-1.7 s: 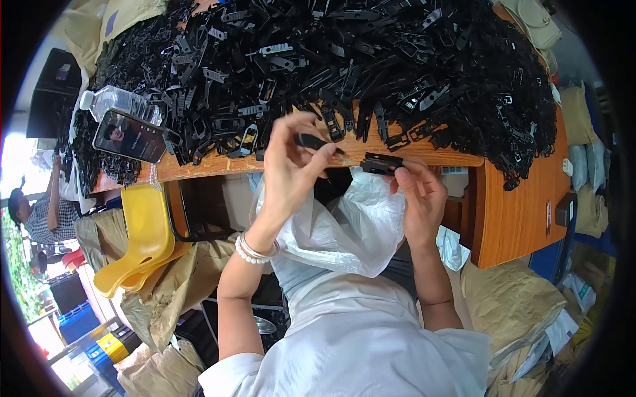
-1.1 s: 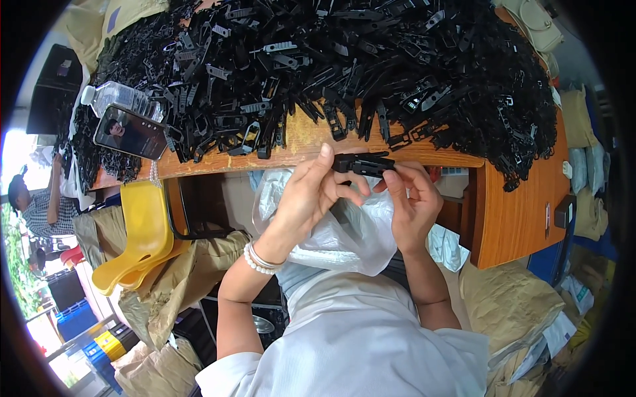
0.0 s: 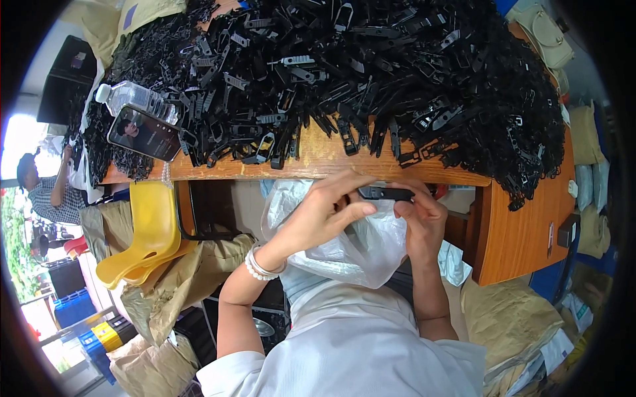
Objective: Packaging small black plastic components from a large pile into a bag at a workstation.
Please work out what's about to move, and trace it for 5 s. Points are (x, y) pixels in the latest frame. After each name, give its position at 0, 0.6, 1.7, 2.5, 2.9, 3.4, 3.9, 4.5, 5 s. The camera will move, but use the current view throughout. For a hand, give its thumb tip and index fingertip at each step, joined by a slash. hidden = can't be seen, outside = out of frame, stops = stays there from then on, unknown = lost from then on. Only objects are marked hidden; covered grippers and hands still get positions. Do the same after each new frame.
black plastic buckle base: (388, 194) (387, 195) (392, 190) (388, 191) (375, 209) hidden hidden hidden hidden
curved black plastic cover: hidden hidden (385, 67) (394, 170) (378, 202) hidden hidden hidden hidden
slotted black plastic insert: (409, 158) (409, 158) (409, 158) (409, 158) (409, 158) (409, 160) (412, 174) (405, 177) (398, 181)
black plastic buckle frame: hidden hidden hidden hidden hidden hidden hidden (268, 132) (366, 177)
left hand: (372, 207)/(370, 189) (330, 111)/(331, 103) (380, 51)/(388, 55) (383, 199)/(389, 162) (374, 228)/(377, 193) (373, 189)/(372, 181) (273, 130)/(276, 117) (268, 135)/(261, 125) (369, 192)/(374, 156)
right hand: (392, 204)/(391, 185) (399, 197)/(401, 196) (400, 199)/(401, 187) (398, 195)/(413, 163) (386, 224)/(390, 192) (417, 172)/(418, 163) (416, 185)/(419, 178) (408, 189)/(412, 181) (397, 198)/(401, 188)

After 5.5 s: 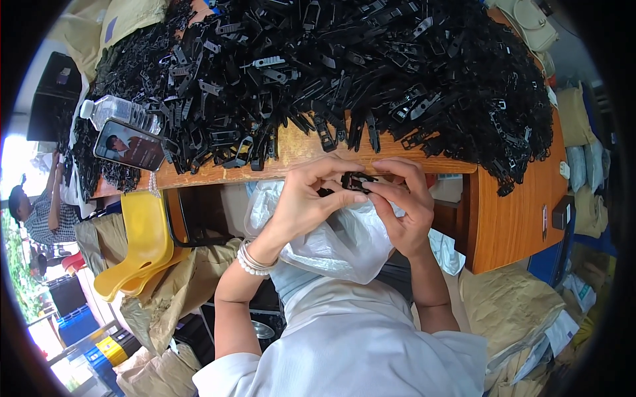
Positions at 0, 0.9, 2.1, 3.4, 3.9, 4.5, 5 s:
black plastic buckle frame: (354, 182) (364, 169) (356, 171) (361, 212) (359, 199) (344, 216) hidden
black plastic lever: (325, 135) (327, 140) (348, 168) hidden hidden hidden hidden
curved black plastic cover: hidden hidden hidden (354, 174) (352, 184) (342, 211) hidden
left hand: (361, 196)/(361, 164) (311, 140)/(307, 135) (362, 180)/(355, 182) (355, 172)/(365, 172) (352, 212)/(356, 175) (334, 212)/(333, 189) (249, 159)/(245, 153)
right hand: (372, 196)/(369, 183) (377, 177)/(375, 167) (369, 180)/(367, 164) (377, 213)/(373, 195) (374, 205)/(377, 179) (362, 217)/(358, 202) (373, 208)/(370, 202)

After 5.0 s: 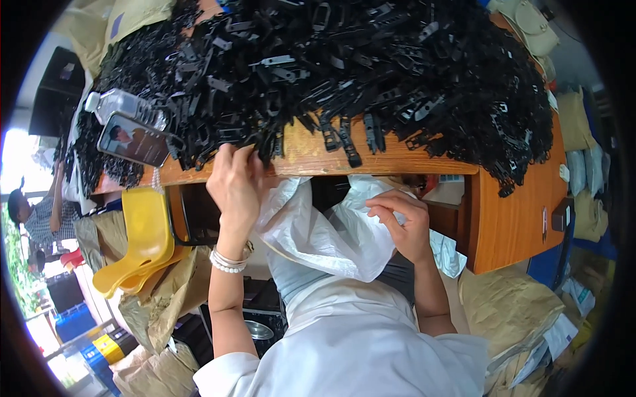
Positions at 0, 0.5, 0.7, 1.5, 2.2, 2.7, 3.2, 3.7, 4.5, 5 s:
black plastic buckle frame: hidden (298, 152) (330, 163) (341, 174) (358, 195) (360, 203) (397, 173) (384, 173) (370, 164) (360, 178)
slotted black plastic insert: hidden hidden (393, 154) (339, 195) (364, 192) (365, 196) hidden hidden hidden hidden
slotted black plastic insert: hidden hidden (406, 145) (382, 159) stops
black plastic lever: (350, 147) (350, 147) (350, 147) (350, 147) (350, 147) (350, 147) (354, 151) (347, 145) (351, 162) (354, 176)
left hand: (254, 158)/(250, 151) (297, 166)/(290, 159) (321, 173)/(319, 149) (327, 169)/(343, 155) (344, 184)/(368, 189) (349, 186)/(367, 201) (353, 172)/(347, 167) (340, 158)/(335, 157) (334, 150)/(346, 165) (367, 181)/(365, 188)
right hand: (376, 207)/(373, 202) (416, 156)/(409, 145) (402, 171)/(393, 159) (400, 164)/(396, 154) (374, 207)/(366, 199) (368, 218)/(366, 207) (402, 184)/(404, 170) (391, 185)/(395, 175) (378, 169)/(375, 164) (377, 192)/(385, 180)

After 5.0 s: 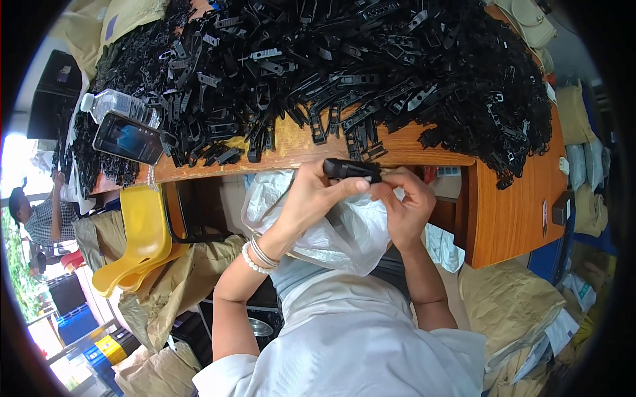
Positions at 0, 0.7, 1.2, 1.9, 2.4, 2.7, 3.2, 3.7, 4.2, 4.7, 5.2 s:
black plastic buckle frame: (353, 171) (389, 170) (397, 161) (363, 193) (338, 204) hidden hidden hidden hidden hidden hidden
slotted black plastic insert: (376, 152) (376, 152) (376, 152) (376, 152) (376, 152) (376, 152) (373, 153) (355, 192) (361, 191) (355, 195) (359, 188)
curved black plastic cover: hidden hidden (368, 55) (355, 176) (335, 200) hidden hidden hidden hidden hidden hidden
black plastic buckle frame: hidden hidden hidden hidden hidden hidden (262, 98) (345, 190) (346, 189) (350, 192) (352, 187)
left hand: (360, 173)/(358, 181) (379, 7)/(376, 2) (353, 55)/(363, 40) (354, 206)/(356, 169) (280, 179)/(277, 166) (240, 152)/(239, 141) (268, 108)/(259, 115) (338, 177)/(351, 167) (337, 177)/(357, 177) (345, 186)/(354, 170) (350, 199)/(347, 170)
right hand: (370, 184)/(378, 172) (405, 179)/(403, 162) (411, 171)/(411, 153) (374, 192)/(380, 159) (360, 207)/(355, 189) (360, 208)/(352, 199) (389, 165)/(388, 156) (378, 193)/(366, 187) (377, 199)/(366, 192) (365, 205)/(360, 190) (367, 203)/(365, 190)

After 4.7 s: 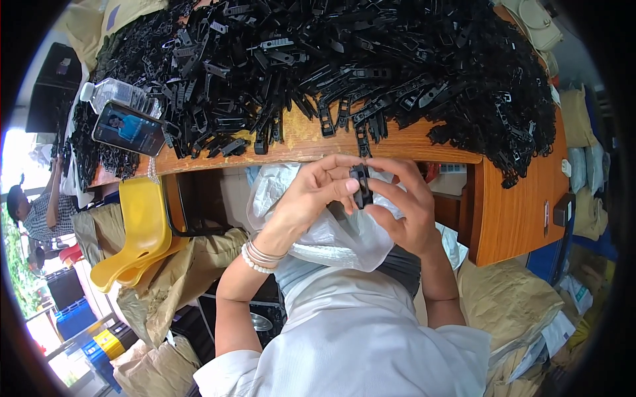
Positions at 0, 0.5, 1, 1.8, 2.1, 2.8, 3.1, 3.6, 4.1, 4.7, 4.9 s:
black plastic buckle frame: (360, 186) (362, 181) (385, 162) (351, 160) (356, 163) (357, 166) (350, 168) (426, 143) (410, 152) (382, 174) (374, 178)
black plastic lever: (326, 119) (326, 119) (319, 120) (323, 160) (329, 163) (340, 159) (340, 165) hidden hidden hidden hidden
left hand: (354, 179)/(363, 164) (360, 193)/(357, 163) (323, 144)/(322, 136) (309, 166)/(310, 162) (312, 163)/(315, 159) (337, 169)/(339, 168) (363, 175)/(361, 174) (408, 70)/(395, 72) outside (369, 180)/(367, 150) (373, 198)/(365, 160)
right hand: (374, 199)/(370, 184) (376, 198)/(376, 184) (397, 176)/(399, 169) (370, 159)/(362, 159) (378, 161)/(368, 164) (375, 170)/(371, 168) (367, 182)/(374, 169) (435, 158)/(430, 146) (428, 163)/(423, 153) (388, 183)/(390, 163) (386, 188)/(391, 169)

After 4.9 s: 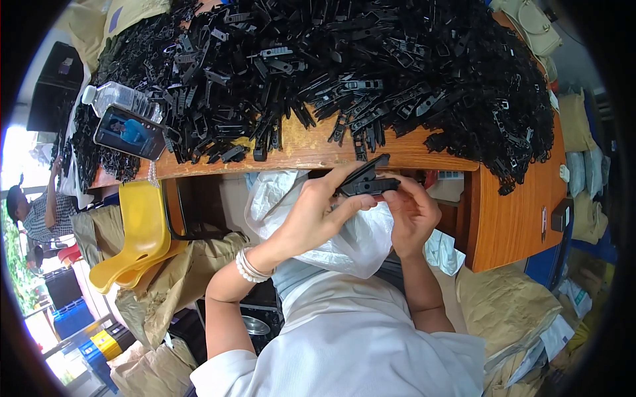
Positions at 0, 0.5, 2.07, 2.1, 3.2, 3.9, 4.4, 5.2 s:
black plastic buckle frame: (371, 186) (358, 199) hidden hidden hidden hidden hidden hidden
curved black plastic cover: (364, 170) (356, 193) hidden hidden hidden hidden hidden hidden
black plastic buckle frame: hidden hidden (311, 168) (314, 170) (344, 178) (356, 192) (410, 165) (388, 166)
slotted black plastic insert: hidden hidden hidden hidden (377, 164) (364, 191) hidden hidden
left hand: (369, 204)/(362, 168) (357, 219)/(358, 183) (311, 174)/(318, 159) (314, 177)/(321, 161) (349, 192)/(343, 153) (355, 203)/(356, 157) (368, 130)/(365, 122) (364, 176)/(366, 167)
right hand: (382, 195)/(388, 177) (372, 206)/(375, 177) (402, 134)/(407, 129) (401, 132)/(407, 127) (385, 171)/(388, 155) (369, 208)/(363, 191) (415, 177)/(415, 167) (409, 166)/(400, 168)

